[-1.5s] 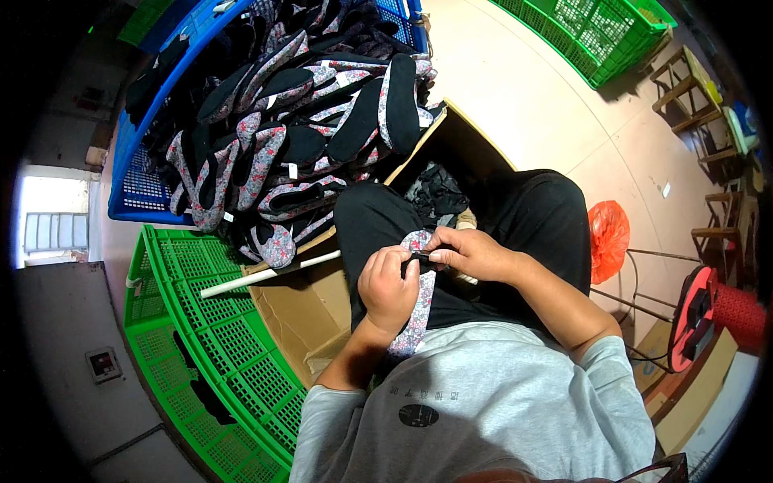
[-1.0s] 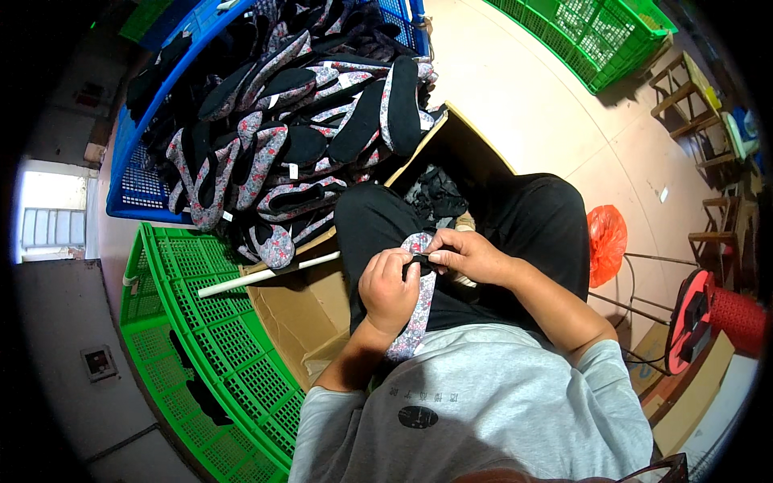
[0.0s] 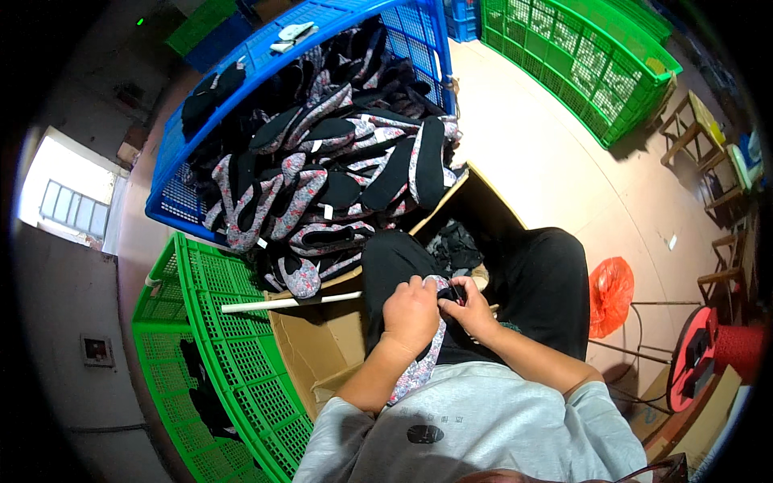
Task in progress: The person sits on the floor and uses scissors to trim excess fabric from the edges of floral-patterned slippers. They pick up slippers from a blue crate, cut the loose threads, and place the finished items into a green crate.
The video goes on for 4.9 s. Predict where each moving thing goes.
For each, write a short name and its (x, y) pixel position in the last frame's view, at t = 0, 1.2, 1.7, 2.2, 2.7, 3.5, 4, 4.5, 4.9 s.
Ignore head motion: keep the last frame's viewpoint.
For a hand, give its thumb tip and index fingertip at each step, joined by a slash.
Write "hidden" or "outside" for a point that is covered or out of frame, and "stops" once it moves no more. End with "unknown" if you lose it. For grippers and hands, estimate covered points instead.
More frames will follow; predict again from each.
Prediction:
black and floral slipper: (432, 332) (470, 301) (463, 313) (452, 324) (448, 325) (456, 307) (455, 293) (444, 285) (429, 308)
small black thread scissors: (458, 293) (501, 239) (502, 262) (482, 282) (474, 279) (496, 281) (488, 301) (484, 300) (460, 305)
left hand: (431, 305)/(429, 292) (474, 254)/(470, 228) (458, 282)/(468, 259) (443, 306)/(451, 297) (437, 300)/(452, 297) (455, 304)/(463, 275) (457, 288)/(453, 253) (461, 284)/(437, 275) (421, 299)/(412, 296)
right hand: (440, 303)/(452, 284) (500, 252)/(495, 228) (501, 278)/(494, 261) (484, 299)/(472, 293) (460, 292)/(459, 290) (473, 283)/(477, 279) (470, 312)/(470, 301) (460, 323)/(456, 305) (441, 325)/(440, 320)

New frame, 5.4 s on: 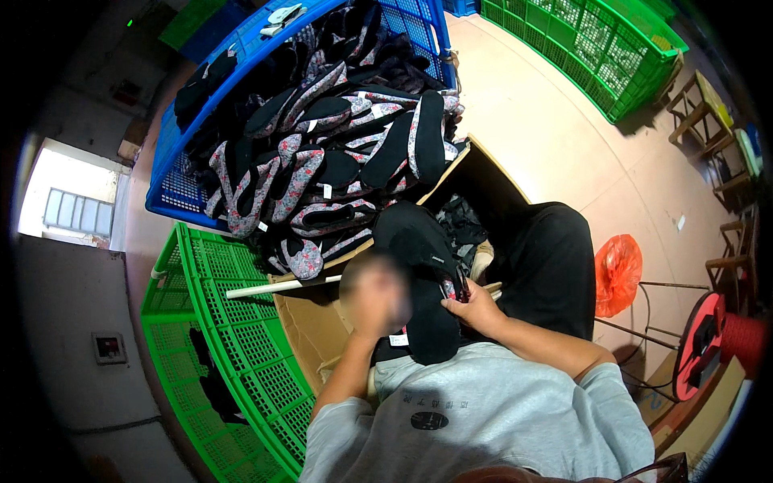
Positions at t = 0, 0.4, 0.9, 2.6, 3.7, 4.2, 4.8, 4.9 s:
small black thread scissors: (461, 286) (461, 292) (455, 291) (430, 258) stops
left hand: (395, 283)/(387, 276) (388, 298)/(382, 297) (404, 269)/(405, 253) (413, 249)/(412, 243) (414, 252)/(417, 246) (417, 250)/(413, 246) stops
right hand: (442, 303)/(445, 291) (443, 308)/(450, 300) (440, 305)/(449, 298) (434, 269)/(442, 258) (444, 273)/(448, 268) (443, 273)/(447, 268) (439, 269)/(444, 263) (438, 268)/(444, 262)

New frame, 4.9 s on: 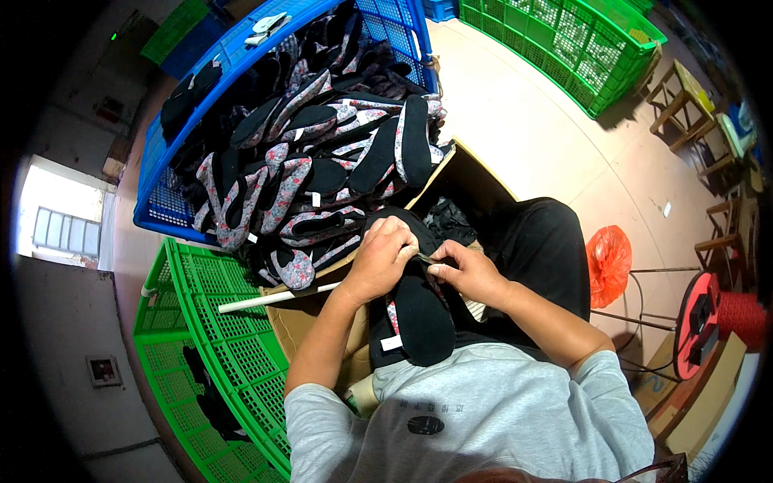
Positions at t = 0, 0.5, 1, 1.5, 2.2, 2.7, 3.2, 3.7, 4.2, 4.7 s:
black and floral slipper: (414, 287) (414, 287) (413, 284) (419, 284) (421, 284) (421, 285) (412, 285) (421, 296) (429, 293) (453, 254)
small black thread scissors: (429, 260) (429, 258) (454, 265) (439, 263) (433, 260) (431, 260) (441, 264) (452, 274) (459, 271) (498, 243)
left hand: (413, 247)/(408, 246) (413, 238)/(408, 236) (353, 228)/(356, 216) (416, 266)/(415, 252) (416, 263)/(414, 251) (416, 263)/(414, 251) (389, 283)/(368, 267) (404, 306)/(390, 305) (421, 300)/(416, 298) (430, 230)/(437, 237)
right hand: (432, 269)/(437, 263) (434, 269)/(438, 263) (444, 276)/(449, 261) (446, 271)/(444, 260) (439, 266)/(439, 261) (438, 266)/(438, 260) (437, 280)/(441, 257) (443, 289)/(449, 273) (447, 280)/(450, 276) (484, 252)/(487, 247)

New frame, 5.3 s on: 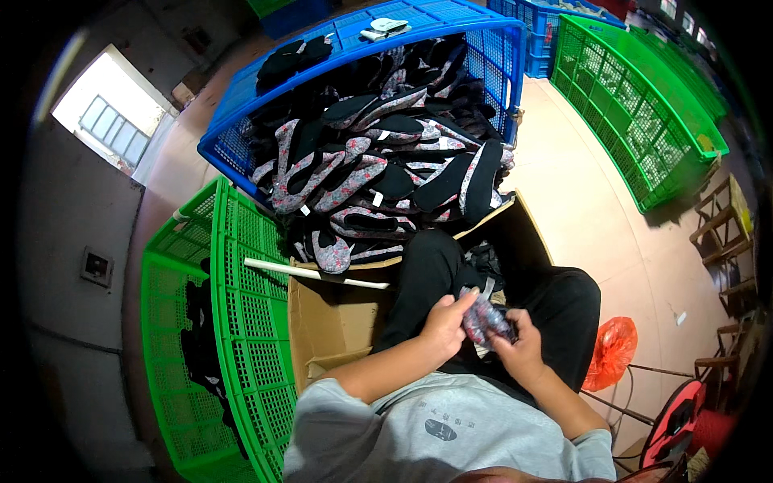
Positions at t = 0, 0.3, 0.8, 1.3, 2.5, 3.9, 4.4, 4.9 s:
black and floral slipper: (479, 316) (449, 321) (455, 309) (472, 292) (469, 292) (470, 297) (448, 298) (458, 294)
small black thread scissors: (512, 328) (472, 340) (459, 286) (492, 261) (495, 283) (490, 285) (465, 279) (465, 276)
left hand: (471, 292)/(471, 296) (434, 319)/(429, 321) (435, 297)/(431, 292) (452, 323)/(447, 309) (442, 302)/(437, 301) (469, 281)/(466, 267) (440, 269)/(437, 265) (460, 261)/(458, 258)
right hand: (491, 334)/(504, 318) (454, 352)/(463, 334) (448, 303)/(460, 290) (470, 272)/(472, 265) (478, 280)/(488, 280) (477, 300)/(474, 287) (461, 285)/(460, 279) (470, 282)/(468, 281)

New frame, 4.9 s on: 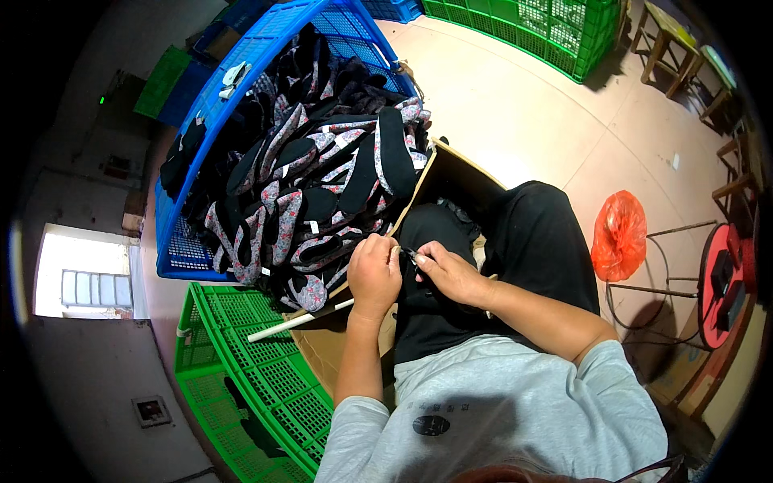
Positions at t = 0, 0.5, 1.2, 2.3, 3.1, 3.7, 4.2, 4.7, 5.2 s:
black and floral slipper: (414, 278) (411, 278) (414, 279) (419, 278) (428, 272) (415, 260) (417, 260) (407, 287) (417, 291)
small black thread scissors: (413, 256) (410, 258) (415, 258) (443, 253) (446, 251) (430, 250) (432, 253) (457, 257) (458, 254)
left hand: (396, 248)/(392, 246) (396, 246)/(392, 244) (402, 248)/(398, 246) (384, 289)/(372, 264) (421, 272)/(413, 253) (395, 241)/(392, 241) (396, 247)/(393, 242) (348, 273)/(347, 248) (373, 269)/(361, 238)
right hand: (419, 260)/(422, 258) (411, 268)/(420, 257) (413, 265)/(418, 259) (433, 261)/(441, 252) (437, 265)/(449, 262) (420, 264)/(431, 261) (421, 264)/(432, 265) (444, 271)/(448, 269) (457, 268)/(461, 257)

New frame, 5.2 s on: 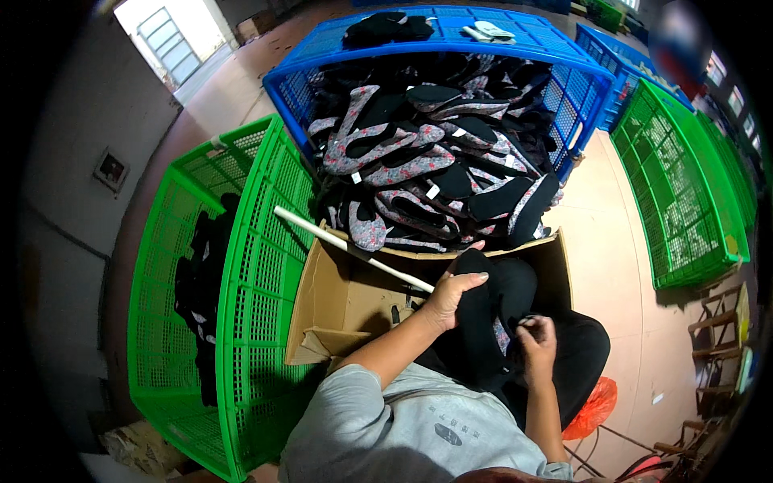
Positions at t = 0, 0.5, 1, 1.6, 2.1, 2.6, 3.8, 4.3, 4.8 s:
black and floral slipper: (482, 320) (502, 318) (278, 165) hidden hidden hidden hidden hidden hidden
small black thread scissors: (528, 322) (556, 328) (571, 327) (549, 345) (540, 345) (537, 343) (427, 374) (420, 371) (428, 365)
left hand: (480, 277)/(482, 245) (473, 271)/(472, 254) (260, 219)/(247, 212) (662, 219)/(749, 169) unknown
right hand: (518, 330)/(526, 326) (561, 326)/(555, 330) (557, 316)/(556, 309) (538, 338)/(536, 333) (530, 340)/(526, 338) (526, 340)/(524, 337) (416, 381)/(399, 374) (415, 376)/(397, 368) (423, 370)/(401, 365)

